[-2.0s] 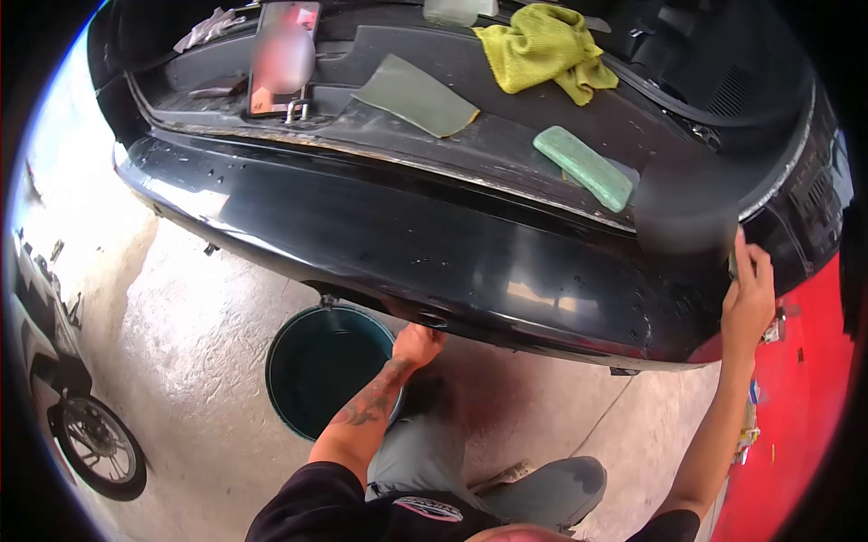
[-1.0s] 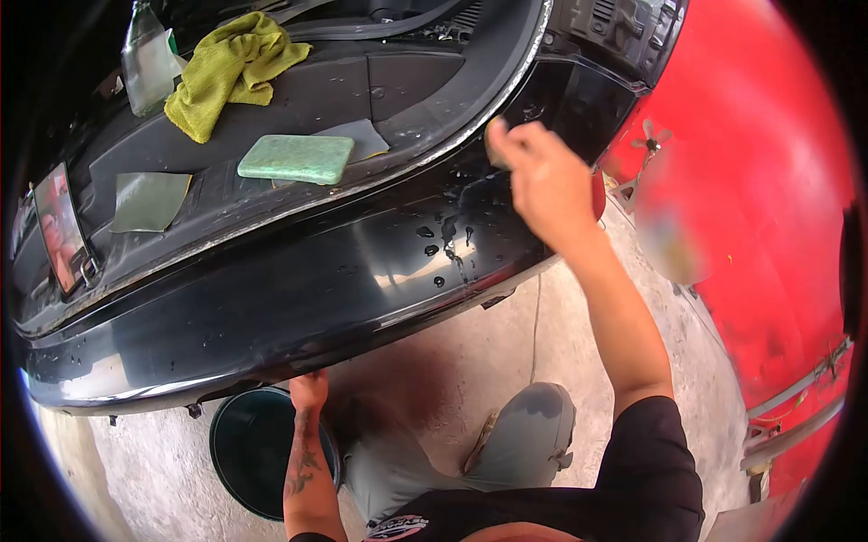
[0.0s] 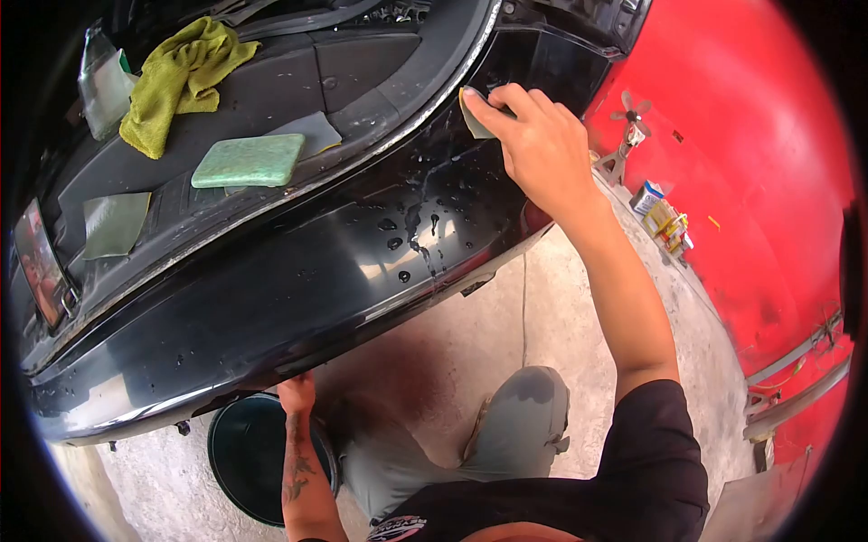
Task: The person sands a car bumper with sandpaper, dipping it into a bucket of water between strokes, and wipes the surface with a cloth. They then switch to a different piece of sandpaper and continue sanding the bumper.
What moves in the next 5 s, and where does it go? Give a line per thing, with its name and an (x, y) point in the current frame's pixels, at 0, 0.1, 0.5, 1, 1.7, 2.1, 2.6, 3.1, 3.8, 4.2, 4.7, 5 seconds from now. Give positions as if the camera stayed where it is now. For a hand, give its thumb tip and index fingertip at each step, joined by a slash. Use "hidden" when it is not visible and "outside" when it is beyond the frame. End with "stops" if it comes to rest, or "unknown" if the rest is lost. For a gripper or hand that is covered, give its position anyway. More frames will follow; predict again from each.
small folded gray sandpaper: (475, 119) (479, 125) (472, 120) (457, 146) (479, 118) (470, 114) (437, 166) (474, 123) (490, 126) (499, 128) (500, 109) (485, 120)
right hand: (507, 128)/(472, 99) (511, 132)/(480, 103) (492, 140)/(475, 105) (489, 157)/(462, 131) (505, 131)/(483, 97) (494, 132)/(471, 94) (473, 164)/(444, 141) (500, 134)/(474, 110) (512, 141)/(486, 105) (521, 145)/(498, 109) (527, 128)/(503, 93) (511, 138)/(485, 104)

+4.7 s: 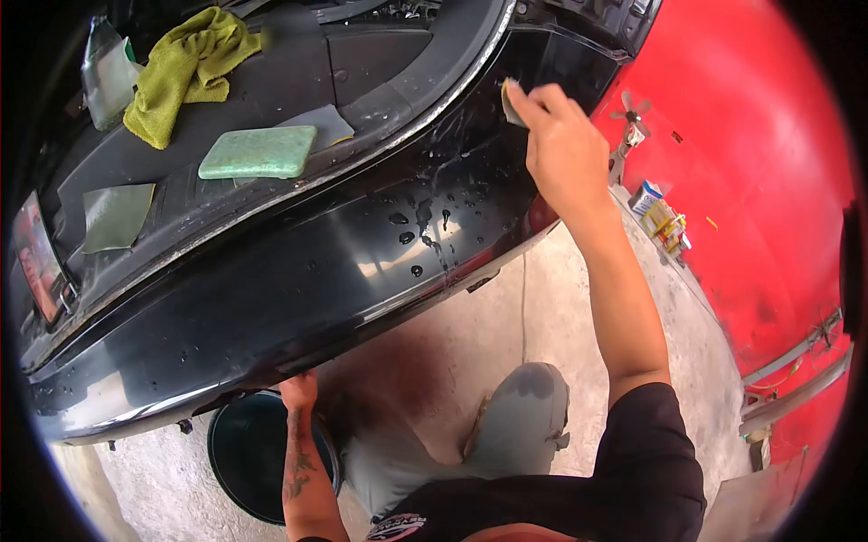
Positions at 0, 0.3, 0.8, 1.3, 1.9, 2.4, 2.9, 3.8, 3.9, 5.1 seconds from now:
small folded gray sandpaper: (511, 107) (496, 118) (497, 118) (521, 147) (438, 353) (436, 347) (439, 352) (402, 355) (404, 342) (470, 136)
left hand: (304, 361)/(298, 358) (305, 364)/(293, 352) (308, 358)/(302, 356) (305, 358)/(303, 358) (308, 357)/(301, 350) (286, 379)/(274, 376) (325, 450)/(319, 445) (288, 466)/(272, 462) (297, 475)/(280, 472) (305, 481)/(304, 481)
right hand: (537, 126)/(514, 92) (520, 136)/(496, 101) (532, 134)/(481, 90) (536, 158)/(498, 119) (441, 369)/(458, 353) (437, 369)/(451, 352) (433, 368)/(440, 351) (412, 361)/(402, 349) (420, 355)/(402, 340) (498, 145)/(476, 118)

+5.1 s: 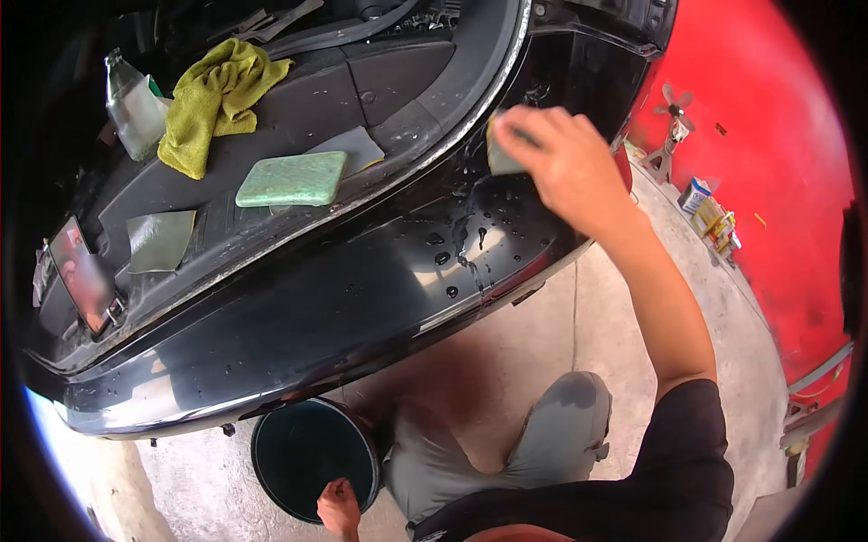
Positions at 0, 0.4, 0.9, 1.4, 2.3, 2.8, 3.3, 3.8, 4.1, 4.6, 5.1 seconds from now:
small folded gray sandpaper: (502, 150) (478, 184) (515, 141) (508, 177) (516, 158) (514, 140) (534, 134) (541, 133) (519, 121) (539, 127) (536, 114)
right hand: (532, 158)/(506, 132) (503, 185)/(474, 164) (532, 152)/(504, 128) (528, 167)/(504, 149) (538, 160)/(512, 137) (541, 147)/(516, 119) (557, 149)/(537, 116) (566, 150)/(547, 115) (552, 138)/(531, 102) (578, 141)/(525, 97) (568, 126)/(525, 90)

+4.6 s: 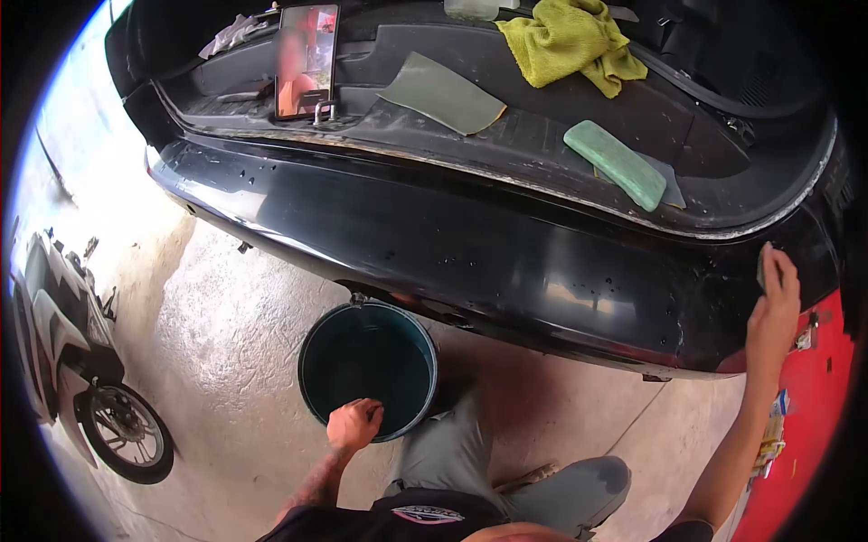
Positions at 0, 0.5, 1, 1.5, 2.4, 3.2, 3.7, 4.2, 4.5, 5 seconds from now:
small folded gray sandpaper: (762, 270) (767, 260) (741, 274) (735, 275) (723, 278) (748, 272) (724, 284) (734, 423) (651, 453) (617, 428)
left hand: (380, 410)/(377, 406) (380, 410)/(378, 406) (381, 410)/(378, 406) (379, 409)/(377, 406) (379, 409)/(377, 406) (379, 409)/(377, 406) (380, 409)/(378, 405) (380, 409)/(378, 406) (389, 409)/(385, 402) (531, 396)/(531, 383)
right hand: (774, 300)/(770, 243) (777, 285)/(773, 239) (762, 290)/(754, 248) (753, 285)/(748, 247) (736, 295)/(726, 260) (762, 285)/(753, 248) (741, 298)/(728, 263) (730, 424)/(741, 417) (651, 449)/(657, 444) (609, 427)/(619, 423)

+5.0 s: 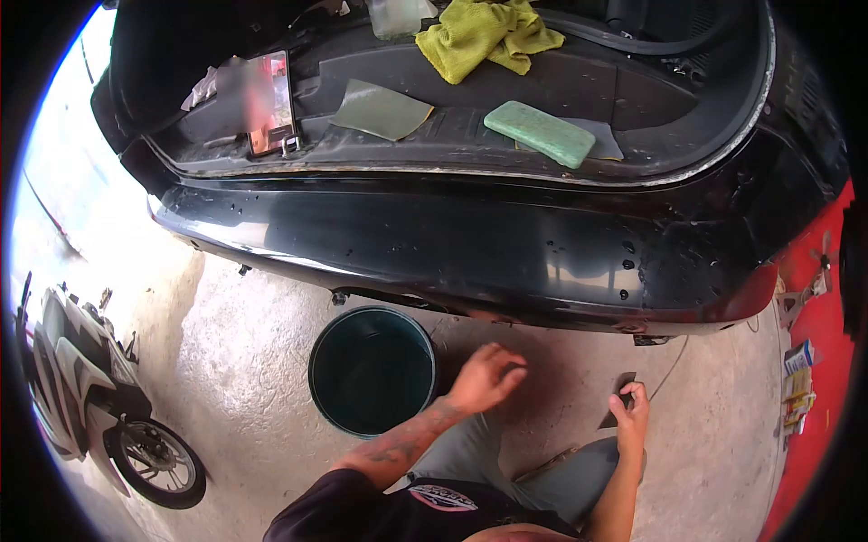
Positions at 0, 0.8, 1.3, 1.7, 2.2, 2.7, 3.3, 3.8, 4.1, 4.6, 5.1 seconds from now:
small folded gray sandpaper: (620, 398) (582, 386) (389, 339) (389, 397) (395, 398) (372, 385) (362, 385) (413, 312) (716, 196) (756, 151) (730, 154)
left hand: (522, 375)/(521, 361) (585, 384)/(590, 377) (392, 348)/(394, 339) (394, 399)/(391, 392) (394, 391)/(390, 388) (371, 382)/(368, 380) (364, 386)/(360, 382) (436, 308)/(444, 299) (715, 208)/(722, 194) (761, 165)/(758, 139) (731, 159)/(735, 145)
right hand: (610, 399)/(622, 393) (581, 415)/(606, 371) (600, 396)/(615, 365) (559, 383)/(564, 358) (557, 387)/(561, 364) (547, 375)/(550, 354) (538, 379)/(540, 360) (533, 385)/(536, 372) (541, 376)/(544, 362) (546, 368)/(550, 353) (544, 368)/(548, 353)

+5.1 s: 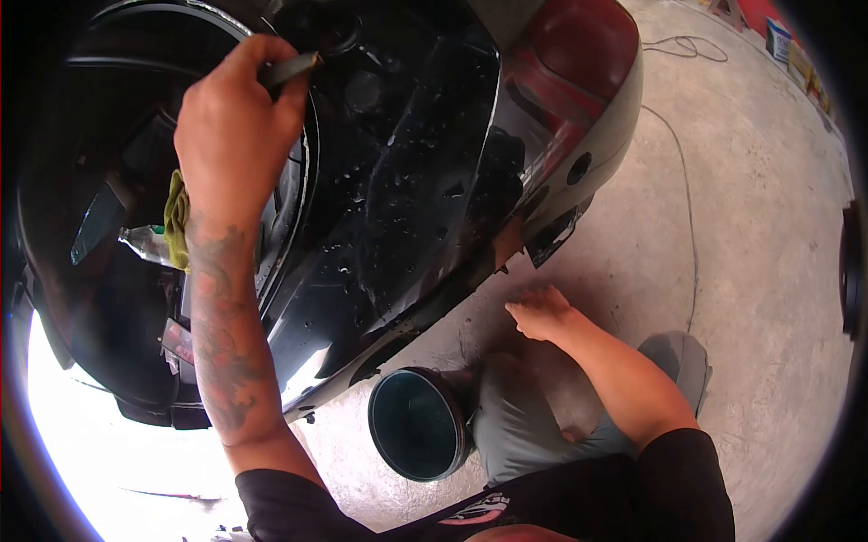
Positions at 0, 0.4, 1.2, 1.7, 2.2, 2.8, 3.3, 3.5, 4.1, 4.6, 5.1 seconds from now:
small folded gray sandpaper: (292, 69) (301, 95) (312, 126) (326, 122) (327, 127) (314, 127) (324, 80) (356, 66) (307, 102) (320, 81) (320, 106)
left hand: (298, 67)/(283, 55) (304, 87)/(295, 69) (308, 127)/(304, 106) (324, 121)/(320, 102) (325, 129)/(320, 105) (319, 120)/(312, 103) (317, 83)/(320, 60) (339, 70)/(342, 49) (307, 101)/(307, 78) (324, 77)/(316, 58) (323, 99)/(318, 84)
right hand: (520, 329)/(516, 310) (520, 330)/(514, 310) (521, 330)/(515, 312) (521, 326)/(515, 306) (518, 323)/(514, 307) (520, 322)/(514, 306) (522, 316)/(518, 308) (520, 320)/(515, 308) (525, 311)/(522, 305) (522, 316)/(518, 303) (520, 316)/(517, 301)

